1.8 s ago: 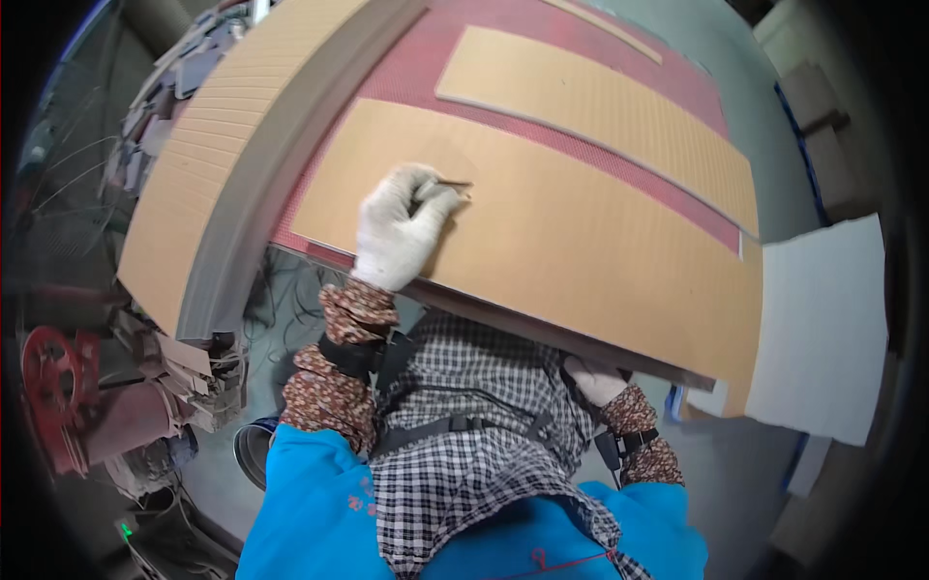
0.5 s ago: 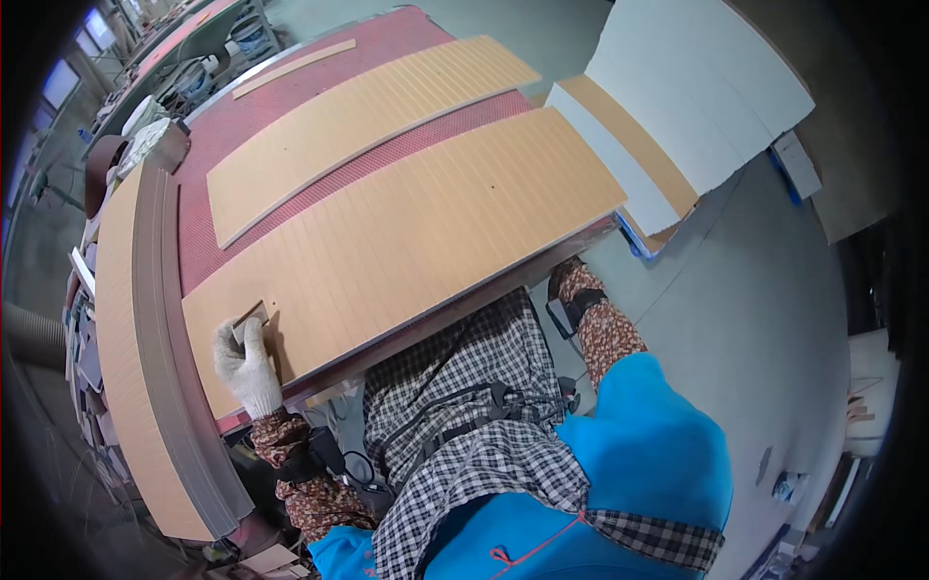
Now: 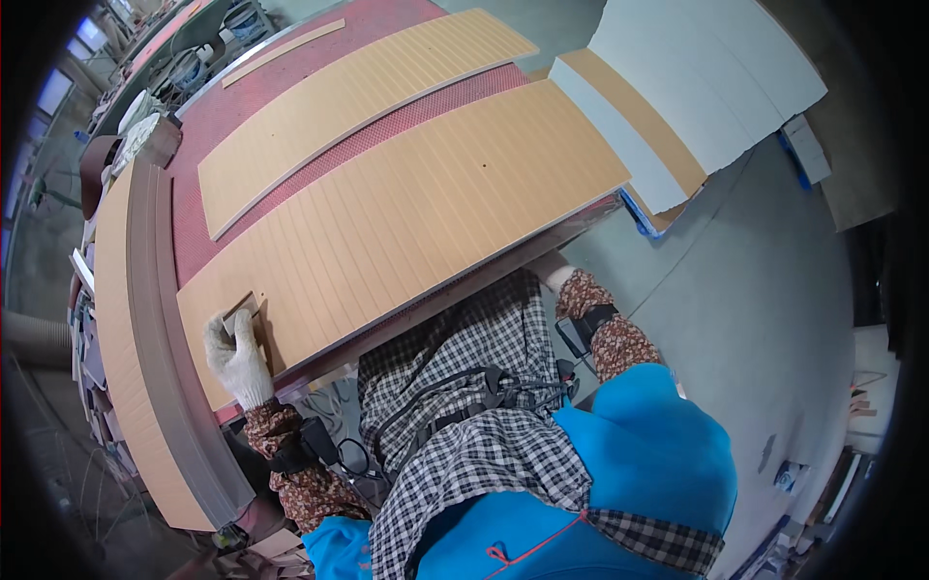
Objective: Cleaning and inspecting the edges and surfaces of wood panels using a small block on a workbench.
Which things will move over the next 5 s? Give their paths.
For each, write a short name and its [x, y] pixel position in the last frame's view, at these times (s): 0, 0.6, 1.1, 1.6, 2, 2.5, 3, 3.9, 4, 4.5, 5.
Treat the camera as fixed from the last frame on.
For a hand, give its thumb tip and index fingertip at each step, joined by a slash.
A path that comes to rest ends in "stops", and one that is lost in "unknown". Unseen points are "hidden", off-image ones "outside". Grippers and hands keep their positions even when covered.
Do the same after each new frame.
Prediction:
small sanding block: [242, 307] [239, 305] [245, 304] [272, 308] [435, 285] [508, 237] [633, 186] [628, 190] [629, 192] [624, 200] [614, 203]
grooved wood panel with notched corner: [369, 235] [369, 235] [369, 235] [369, 235] [369, 235] [369, 235] [410, 214] [388, 240] stops
left hand: [238, 313]/[234, 313] [240, 313]/[234, 311] [248, 308]/[239, 306] [263, 315]/[261, 308] [417, 281]/[425, 275] [471, 221]/[463, 210] [376, 150]/[357, 142] [342, 187]/[326, 183] [342, 188]/[326, 183] [338, 190]/[325, 182] [337, 197]/[324, 185]
right hand: [514, 272]/[511, 253] [557, 258]/[554, 242] [545, 261]/[545, 245] [544, 266]/[549, 257] [486, 306]/[488, 290] [511, 244]/[525, 251] [628, 181]/[642, 196] [624, 187]/[636, 204] [628, 190]/[639, 208] [620, 196]/[635, 217] [610, 200]/[629, 218]

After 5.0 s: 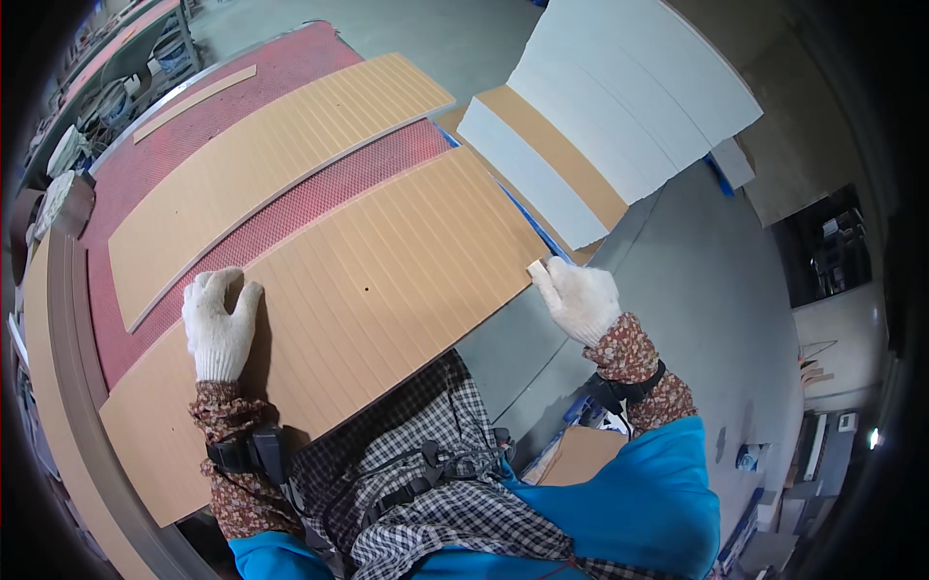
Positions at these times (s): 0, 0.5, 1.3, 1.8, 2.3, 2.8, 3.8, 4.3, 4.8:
small sanding block: [539, 273] [453, 158] [549, 313] [538, 293] [457, 179] [471, 195] [515, 281] [424, 152] [508, 267]
right hand: [534, 271]/[554, 285] [451, 161]/[468, 174] [546, 315]/[564, 320] [536, 297]/[549, 299] [457, 183]/[474, 191] [474, 203]/[482, 201] [511, 286]/[525, 286] [417, 153]/[438, 167] [502, 270]/[521, 276]

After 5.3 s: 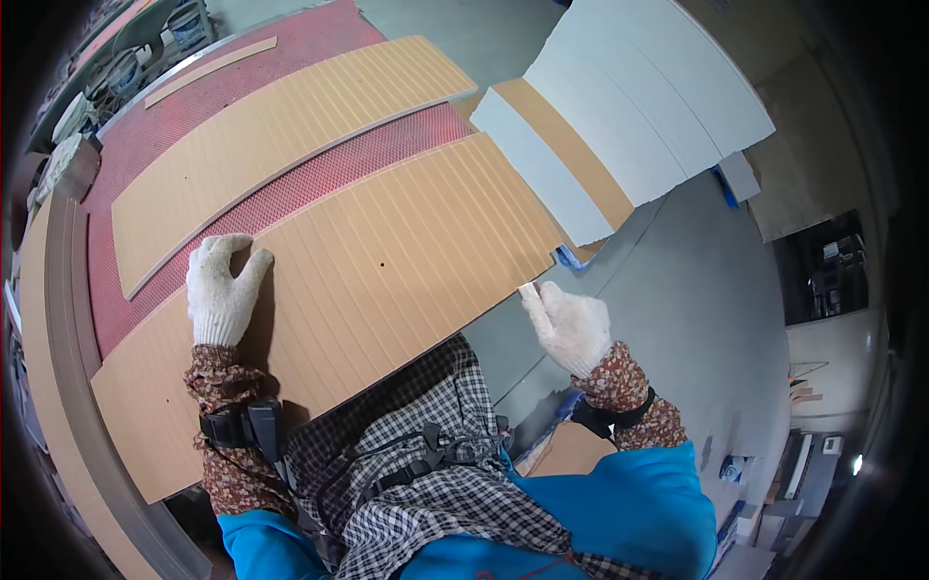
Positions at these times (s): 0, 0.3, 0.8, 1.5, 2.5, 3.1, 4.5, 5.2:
small sanding block: [530, 293] [523, 287] [445, 157] [509, 258] [471, 214] [448, 180] [424, 166] [490, 266]
right hand: [532, 303]/[536, 294] [527, 299]/[526, 283] [446, 158]/[463, 171] [505, 262]/[522, 269] [478, 225]/[482, 222] [444, 180]/[462, 192] [423, 166]/[440, 179] [484, 272]/[499, 273]

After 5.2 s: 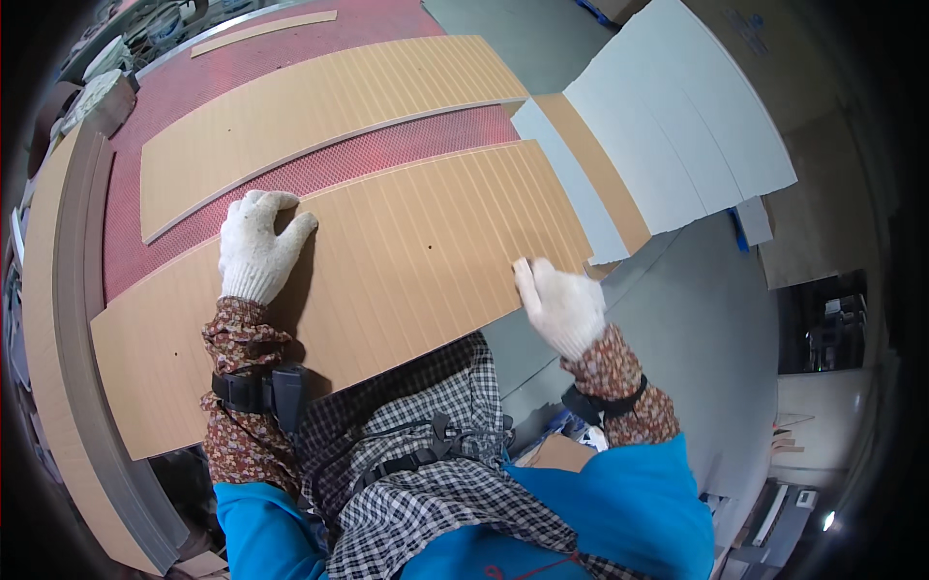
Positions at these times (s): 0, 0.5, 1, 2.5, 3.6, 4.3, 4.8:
small sanding block: [523, 268] [526, 315] [496, 240] [514, 320] [458, 191] [502, 327] [465, 234]
right hand: [518, 274]/[530, 277] [526, 329]/[529, 316] [496, 246]/[507, 250] [513, 337]/[515, 310] [459, 191]/[474, 203] [499, 338]/[511, 339] [466, 244]/[477, 245]

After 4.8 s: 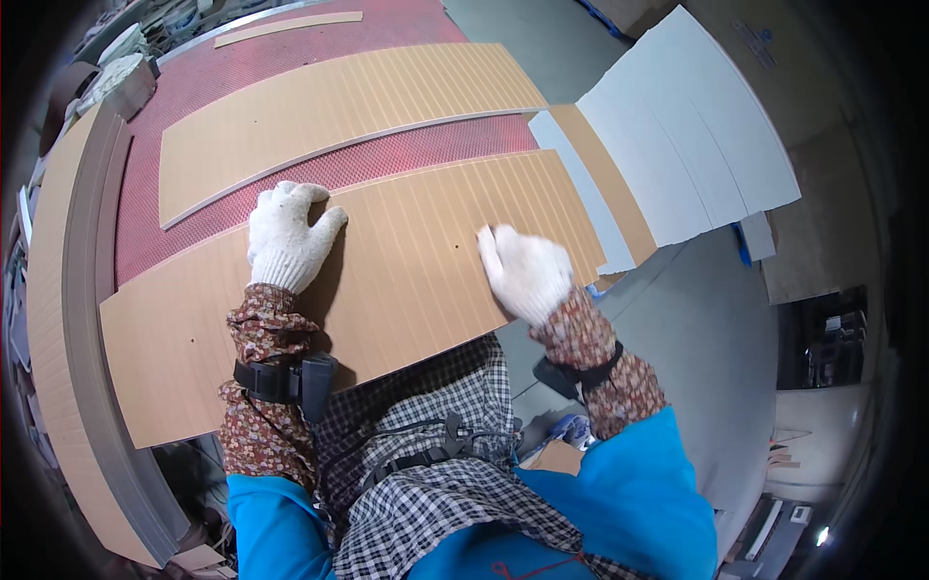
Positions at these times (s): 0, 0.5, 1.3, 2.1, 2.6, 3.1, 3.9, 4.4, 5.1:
small sanding block: [486, 236] [452, 150] [518, 334] [447, 169] [469, 209] [502, 345] [489, 332] [521, 308] [547, 293]
grooved wood panel with notched corner: [367, 271] [366, 274] [368, 271] [365, 272] [370, 269] [356, 273] [315, 255] [367, 222] [406, 251]
left hand: [336, 213]/[319, 199] [340, 214]/[321, 200] [337, 212]/[318, 196] [340, 215]/[321, 199] [342, 213]/[324, 197] [332, 215]/[313, 195] [131, 350]/[106, 355] [168, 342]/[142, 340] [400, 367]/[351, 290]
right hand: [488, 247]/[497, 248] [451, 155]/[463, 165] [512, 350]/[516, 334] [448, 169]/[463, 185] [463, 214]/[482, 225] [501, 350]/[518, 361] [488, 342]/[491, 332] [521, 314]/[526, 322] [542, 298]/[554, 310]

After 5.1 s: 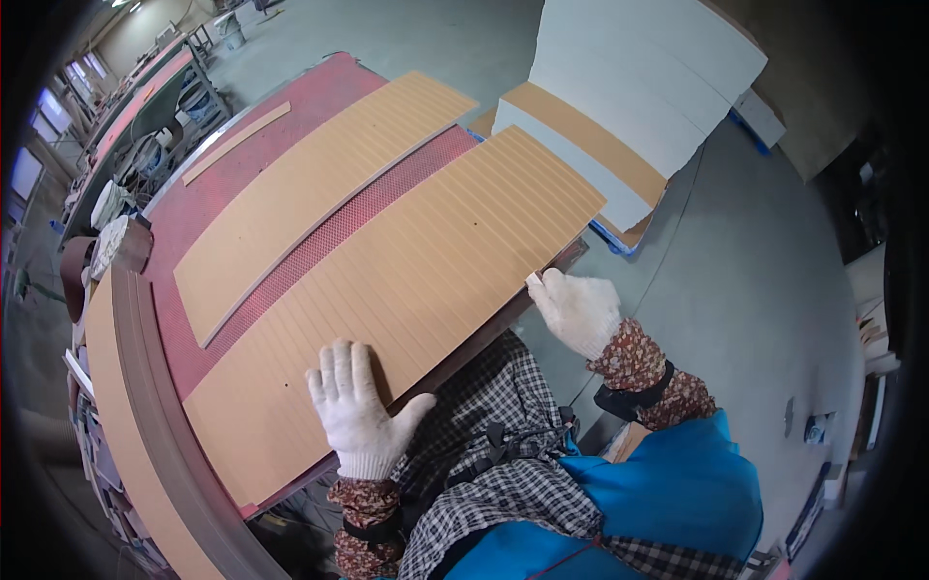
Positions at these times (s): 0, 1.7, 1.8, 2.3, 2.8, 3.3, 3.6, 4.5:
small sanding block: [536, 281] [549, 292] [546, 291] [545, 284] [493, 225] [424, 167] [497, 225] [537, 291]
right hand: [531, 289]/[551, 294] [551, 308]/[547, 285] [549, 306]/[542, 282] [555, 300]/[540, 273] [490, 233]/[501, 230] [421, 168]/[445, 176] [497, 231]/[512, 232] [551, 308]/[533, 282]

